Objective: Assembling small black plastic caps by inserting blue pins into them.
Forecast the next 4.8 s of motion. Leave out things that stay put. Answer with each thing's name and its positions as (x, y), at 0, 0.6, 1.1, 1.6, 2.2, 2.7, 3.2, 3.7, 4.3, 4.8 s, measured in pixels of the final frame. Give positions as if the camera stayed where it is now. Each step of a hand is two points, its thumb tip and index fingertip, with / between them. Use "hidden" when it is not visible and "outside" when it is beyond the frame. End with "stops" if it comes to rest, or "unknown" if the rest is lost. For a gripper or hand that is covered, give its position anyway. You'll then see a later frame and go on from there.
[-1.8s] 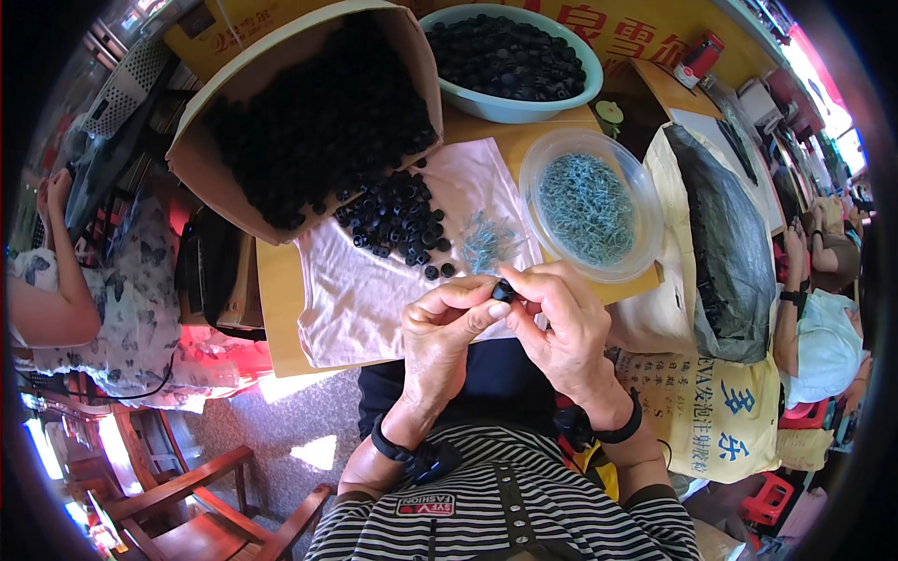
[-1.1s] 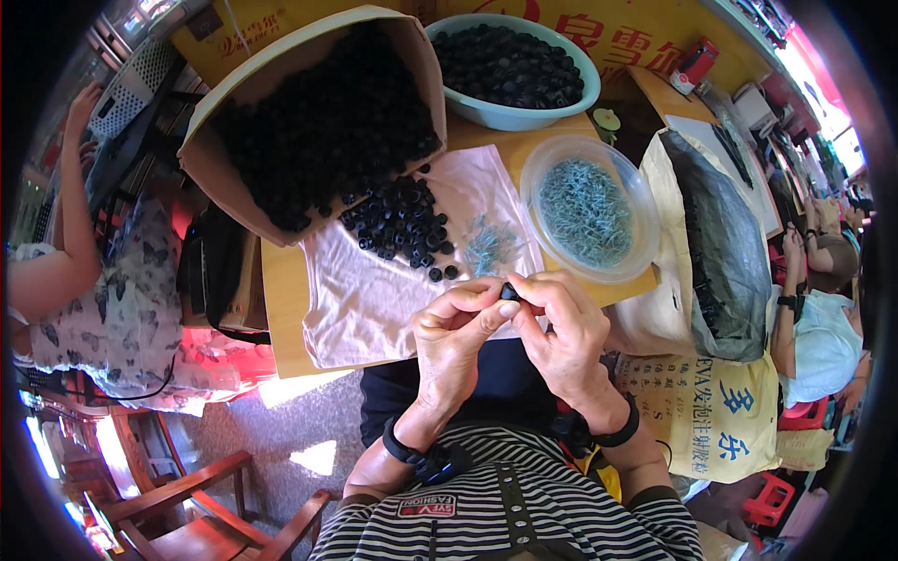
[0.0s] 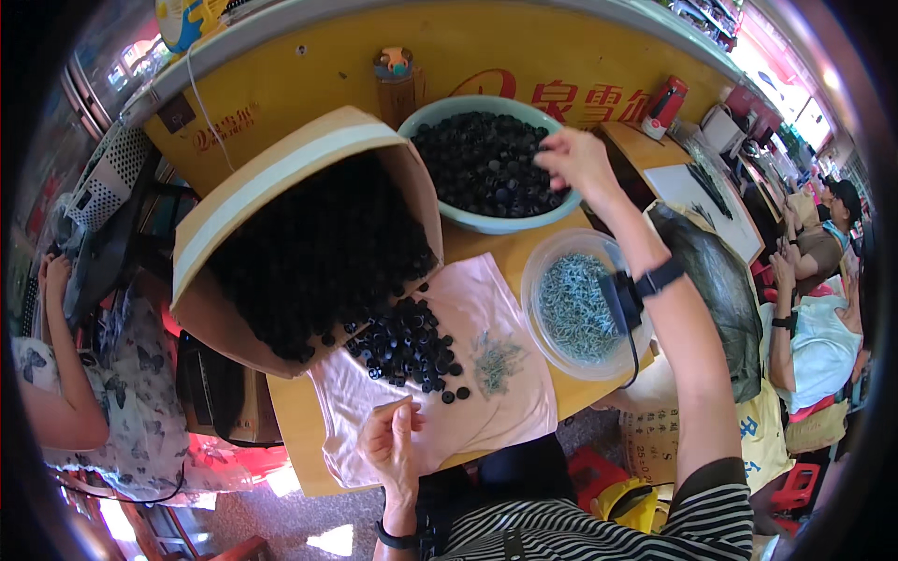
small black plastic cap: (463, 393) (463, 393) (452, 373) (464, 381) (451, 393) (497, 404) (498, 410) (499, 410) stops
left hand: (405, 407)/(410, 399) (380, 393)/(378, 376) (382, 383)/(369, 364) (394, 378)/(389, 363) (447, 411)/(446, 393) (438, 412)/(441, 394) (480, 334)/(474, 327) (470, 340)/(468, 335) (478, 381)/(475, 366) (471, 370)/(473, 361)
right hand: (541, 159)/(545, 148) (490, 373)/(486, 366) (439, 375)/(451, 361) (452, 384)/(459, 368) (456, 403)/(455, 388) (501, 413)/(502, 397) (507, 416)/(503, 404) (506, 417)/(503, 404) (488, 373)/(489, 369) (485, 366)/(484, 364)

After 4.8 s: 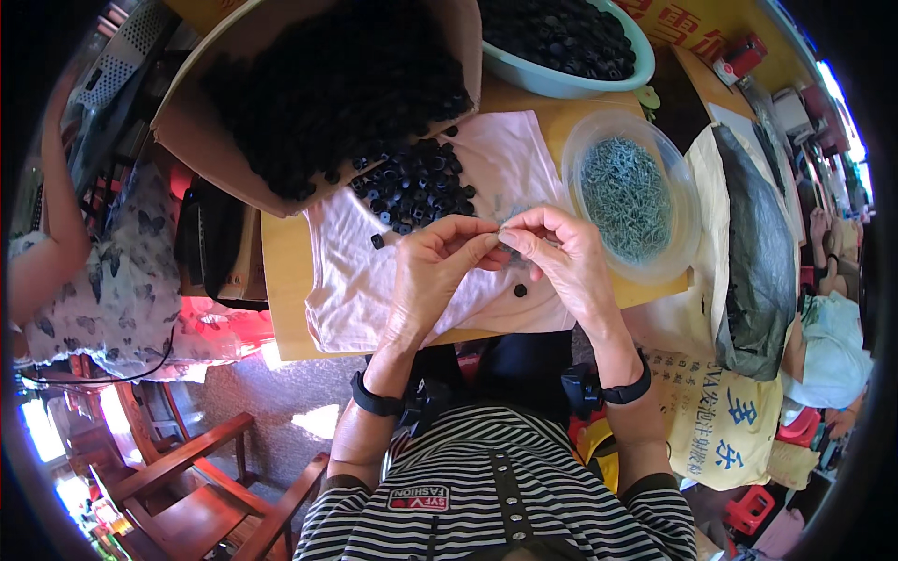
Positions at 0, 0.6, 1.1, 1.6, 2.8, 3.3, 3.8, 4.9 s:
small black plastic cap: (519, 290) (519, 290) (519, 290) (519, 290) (519, 290) (527, 293) (535, 306) (506, 315)
small blue pin: (500, 229) (494, 233) (494, 255) (494, 277) (466, 286) (485, 302) (512, 309) (498, 316)
left hand: (490, 236)/(495, 228) (482, 241)/(486, 237) (476, 292)/(472, 279) (484, 295)/(480, 283) (456, 290)/(453, 284) (467, 297)/(464, 275) (492, 315)/(500, 304) (485, 327)/(488, 316)
right hand: (508, 235)/(507, 232) (507, 237)/(503, 238) (504, 277)/(506, 270) (505, 282)/(504, 280) (541, 293)/(543, 273) (529, 304)/(530, 285) (540, 324)/(545, 293) (518, 327)/(511, 306)

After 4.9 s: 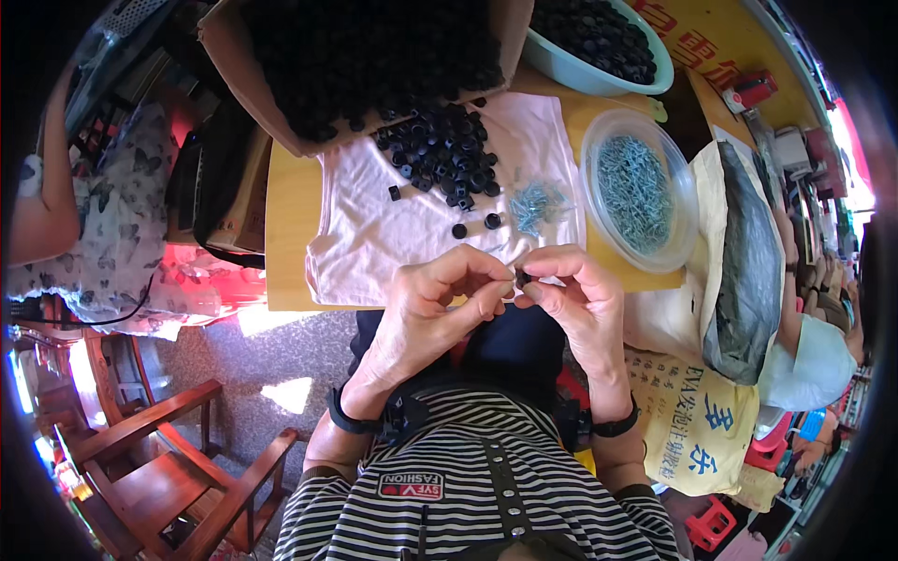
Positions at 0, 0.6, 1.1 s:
small black plastic cap: (522, 278) (518, 262) (524, 245)
small blue pin: (514, 278) (513, 263) (515, 250)
left hand: (500, 287)/(503, 277) (505, 274)/(506, 263) (398, 219)/(393, 191)
right hand: (533, 291)/(528, 270) (523, 275)/(522, 257) (532, 254)/(524, 231)

